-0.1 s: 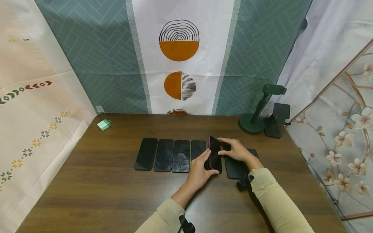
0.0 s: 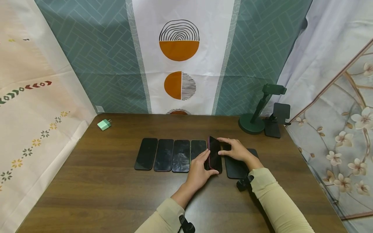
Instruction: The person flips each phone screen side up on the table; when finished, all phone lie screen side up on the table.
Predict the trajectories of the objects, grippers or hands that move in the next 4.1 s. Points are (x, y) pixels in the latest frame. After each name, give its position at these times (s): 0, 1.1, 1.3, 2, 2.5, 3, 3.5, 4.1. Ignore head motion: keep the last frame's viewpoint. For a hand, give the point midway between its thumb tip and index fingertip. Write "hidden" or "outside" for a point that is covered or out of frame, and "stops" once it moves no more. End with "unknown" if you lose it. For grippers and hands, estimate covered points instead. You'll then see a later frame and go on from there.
left hand: (213, 161) (214, 167) (219, 166) (231, 174) stops
right hand: (216, 146) (219, 146) (225, 145) (232, 152) (235, 149) stops

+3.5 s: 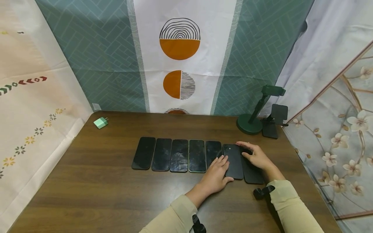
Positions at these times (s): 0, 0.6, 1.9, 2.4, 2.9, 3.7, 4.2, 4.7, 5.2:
black phone: (233, 161) (233, 161) (228, 155) (227, 157) (232, 158) stops
left hand: (230, 171) (231, 173) (229, 164) (224, 163) (227, 167) (226, 168) (238, 171) (247, 177) (247, 175)
right hand: (237, 147) (236, 148) (229, 150) (229, 149) (233, 149) (236, 148) (246, 154) (255, 152) (256, 155)

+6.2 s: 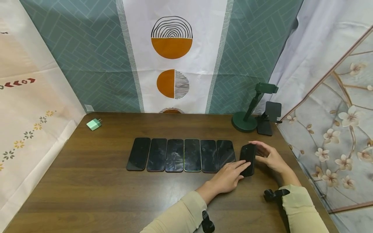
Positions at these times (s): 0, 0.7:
left hand: (246, 170) (239, 164)
right hand: (251, 150) (242, 149)

